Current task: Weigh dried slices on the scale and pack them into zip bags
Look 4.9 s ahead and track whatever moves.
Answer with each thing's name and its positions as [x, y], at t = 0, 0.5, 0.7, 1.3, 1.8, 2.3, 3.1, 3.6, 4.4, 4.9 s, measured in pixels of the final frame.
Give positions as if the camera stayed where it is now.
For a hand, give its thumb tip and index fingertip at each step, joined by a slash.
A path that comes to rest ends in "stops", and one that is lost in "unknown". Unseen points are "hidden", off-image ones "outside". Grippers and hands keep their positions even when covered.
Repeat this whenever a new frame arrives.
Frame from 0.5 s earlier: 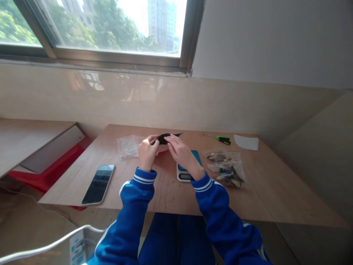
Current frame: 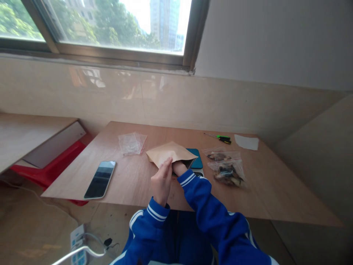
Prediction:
brown kraft paper pouch with red label: [168, 155] [168, 153] [167, 152] [168, 147] [168, 148] [167, 148] [169, 156] [168, 155] [167, 154] [163, 151]
handful of brown dried slices: hidden hidden [171, 156] [191, 155] [191, 157] stops
pale dried slices with dark rind: hidden hidden hidden hidden hidden hidden hidden hidden [164, 164] [202, 147]
left hand: [171, 167]/[171, 158] [165, 159]/[166, 152] [163, 151]/[165, 147] [159, 141]/[161, 138] [159, 143]/[162, 140] [160, 144]/[162, 141] [164, 165]/[164, 157] [164, 167]/[163, 159] [159, 159]/[158, 153] [151, 147]/[152, 144]

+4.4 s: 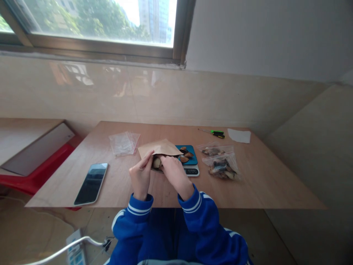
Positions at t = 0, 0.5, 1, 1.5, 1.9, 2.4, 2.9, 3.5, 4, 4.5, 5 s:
brown kraft paper pouch with red label: [160, 152] [156, 149] [158, 151] [160, 151] [161, 152] [161, 151] [160, 151] [158, 143] [155, 136] stops
pale dried slices with dark rind: [158, 163] [196, 143] [191, 148] stops
left hand: [152, 158]/[151, 152] [143, 146]/[144, 143] [145, 147]/[145, 144] [148, 149]/[148, 146] [148, 150]/[148, 146] [154, 156]/[152, 151] [152, 156]/[151, 151] [144, 139]/[139, 133] [153, 147]/[141, 138] [134, 149]/[131, 140] [126, 149]/[125, 149]
right hand: [163, 162]/[158, 159] [192, 149]/[195, 140] [198, 149]/[192, 140] [215, 173]/[207, 166] [220, 172]/[212, 165] [169, 166]/[156, 164] [162, 165]/[157, 163] [198, 163]/[194, 161] [210, 171]/[204, 163] [217, 174]/[211, 169] [206, 171]/[200, 168]

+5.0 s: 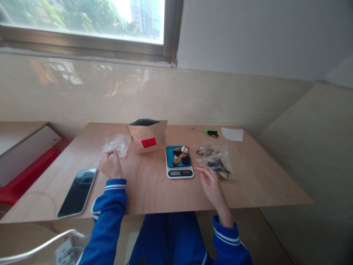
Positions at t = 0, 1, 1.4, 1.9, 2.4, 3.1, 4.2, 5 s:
clear zip bag with red seal line: [115, 147] [162, 175] [150, 172] [153, 180] [156, 179] [161, 174] [156, 174] [158, 175]
dark dried slice: [186, 160] [186, 160] [185, 160] [185, 159] [185, 157] [161, 166] [153, 172] [155, 172]
left hand: [116, 152]/[115, 152] [149, 187]/[149, 177] [149, 185]/[145, 171] [146, 180]/[145, 173] [151, 179]/[148, 174] [157, 172]/[154, 165] [151, 176]/[147, 174] [152, 174]/[148, 172]
right hand: [200, 172]/[194, 169] [171, 178]/[173, 181] [178, 163]/[178, 154] [181, 161]/[177, 159] [184, 156]/[181, 156] [172, 156]/[167, 154] [173, 163]/[174, 148] [178, 152]/[175, 147]

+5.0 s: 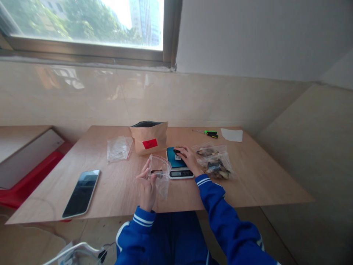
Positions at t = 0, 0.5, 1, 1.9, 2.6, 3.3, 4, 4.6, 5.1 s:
clear zip bag with red seal line: [159, 175] [162, 175] [155, 171] [167, 178] [173, 182] [175, 187] [174, 178] stops
pale dried slices with dark rind: [179, 152] [168, 157] [154, 167] [157, 182] [163, 190] [165, 192] [163, 186] [165, 180] hidden
left hand: [154, 174]/[150, 172] [158, 174]/[153, 171] [152, 176]/[146, 175] [150, 172]/[152, 172] [148, 174]/[151, 175] [146, 175]/[146, 174] [153, 172]/[154, 172] [154, 168]/[155, 168] [158, 170]/[158, 169]
right hand: [178, 153]/[175, 149] [159, 164]/[156, 161] [157, 161]/[160, 154] [187, 167]/[183, 168] [198, 168]/[189, 169] [205, 169]/[202, 169] [193, 168]/[190, 166] [197, 165]/[194, 166] [191, 169]/[188, 165]

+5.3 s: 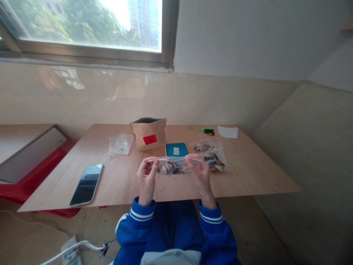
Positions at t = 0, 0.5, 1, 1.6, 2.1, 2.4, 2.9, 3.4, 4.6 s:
clear zip bag with red seal line: [173, 166] [174, 167] [174, 167] [173, 169] [173, 170] [173, 172] [170, 172] [169, 173] [211, 166]
left hand: [157, 160]/[156, 160] [161, 162]/[161, 161] [161, 163]/[160, 163] [163, 163]/[163, 163] [165, 163]/[164, 163] [167, 165]/[166, 165] [164, 165]/[163, 165] [166, 167]/[167, 166] [159, 161]/[163, 162]
right hand: [187, 159]/[186, 160] [188, 158]/[186, 158] [189, 158]/[187, 159] [183, 161]/[182, 162] [183, 160]/[183, 162] [178, 164]/[176, 161] [175, 164]/[175, 166] [171, 166]/[172, 167] [213, 156]/[231, 152]

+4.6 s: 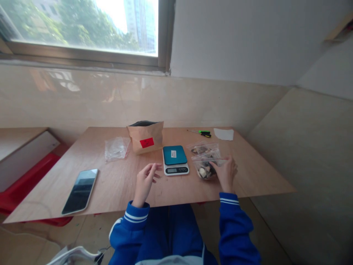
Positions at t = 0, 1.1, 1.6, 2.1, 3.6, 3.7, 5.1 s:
brown kraft paper pouch with red label: [146, 137] [151, 152] [153, 155] [152, 152] [151, 147] stops
handful of tan and brown dried slices: hidden hidden hidden [154, 157] [174, 153] stops
left hand: [157, 165]/[161, 166] [145, 150]/[147, 147] [155, 162]/[157, 157] [148, 153]/[150, 150] [143, 142]/[144, 140] stops
right hand: [211, 159]/[228, 155] [151, 160]/[151, 164] unknown

